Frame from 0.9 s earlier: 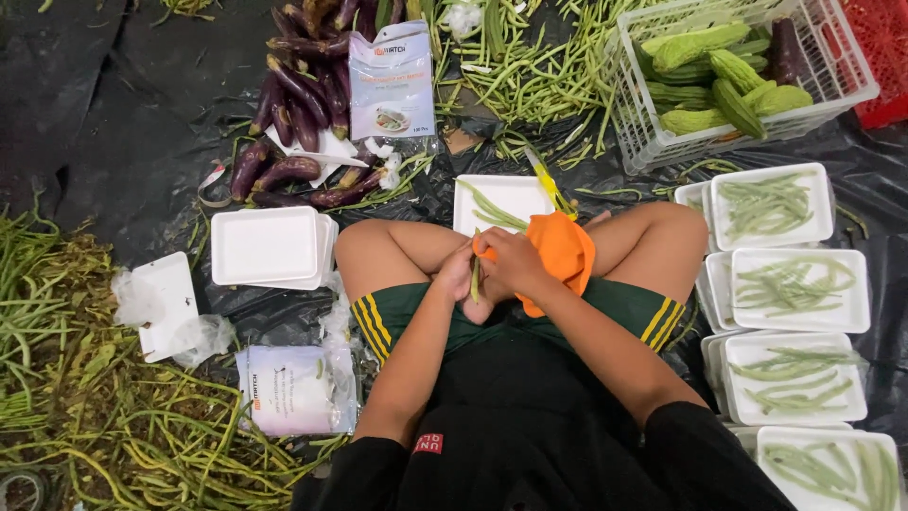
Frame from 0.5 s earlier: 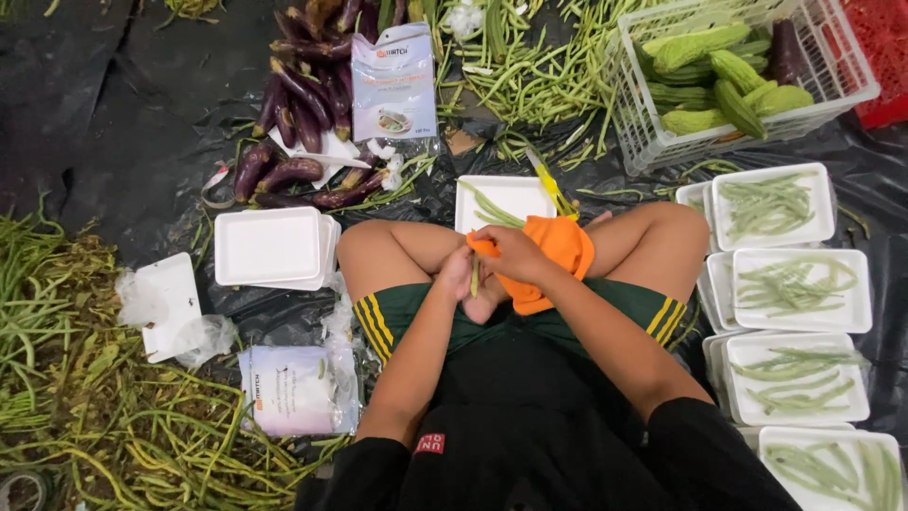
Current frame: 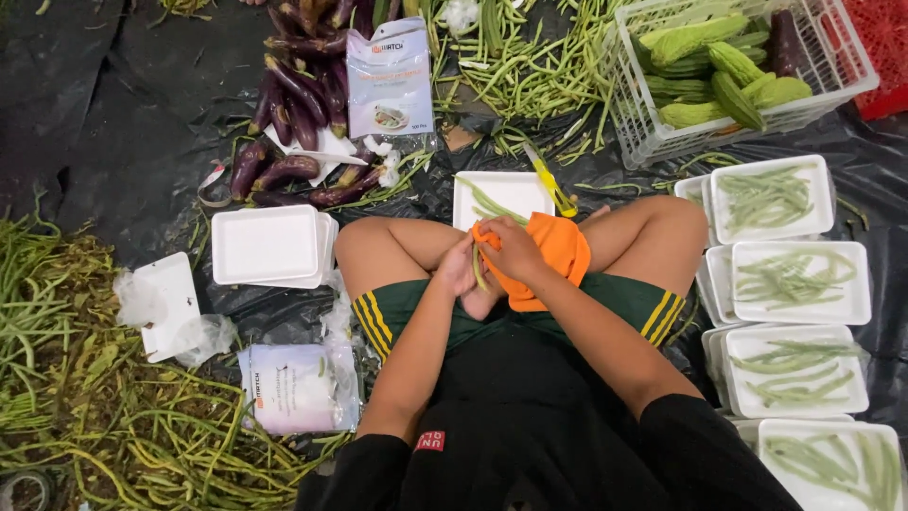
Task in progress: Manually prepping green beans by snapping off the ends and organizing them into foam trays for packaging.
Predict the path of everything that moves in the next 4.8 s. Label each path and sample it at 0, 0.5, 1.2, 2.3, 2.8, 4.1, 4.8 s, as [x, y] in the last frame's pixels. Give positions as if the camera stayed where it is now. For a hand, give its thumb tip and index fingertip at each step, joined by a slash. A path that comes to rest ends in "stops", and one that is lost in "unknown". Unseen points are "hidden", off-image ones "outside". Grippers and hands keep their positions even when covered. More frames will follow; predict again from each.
left hand: [474, 231]/[491, 229] [483, 241]/[488, 228] [480, 238]/[485, 223] [480, 238]/[485, 224] [465, 232]/[482, 225] [461, 232]/[472, 235] [474, 238]/[476, 242]
right hand: [482, 245]/[481, 233] [489, 236]/[492, 224] [486, 235]/[491, 225] [491, 230]/[494, 222] [476, 264]/[472, 257] [483, 301]/[482, 294] [491, 240]/[492, 234]

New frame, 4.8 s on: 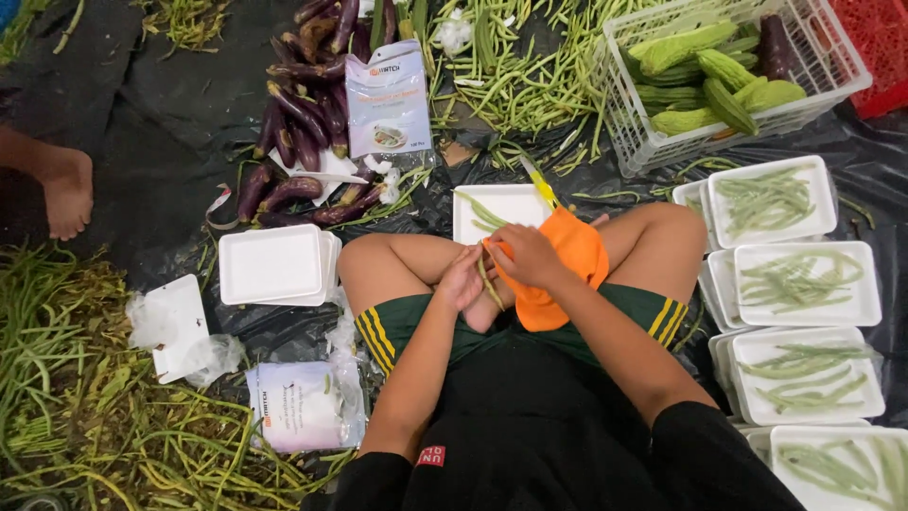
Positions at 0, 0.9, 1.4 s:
left hand: [478, 247]/[480, 251] [494, 263]/[497, 241] [489, 260]/[489, 240]

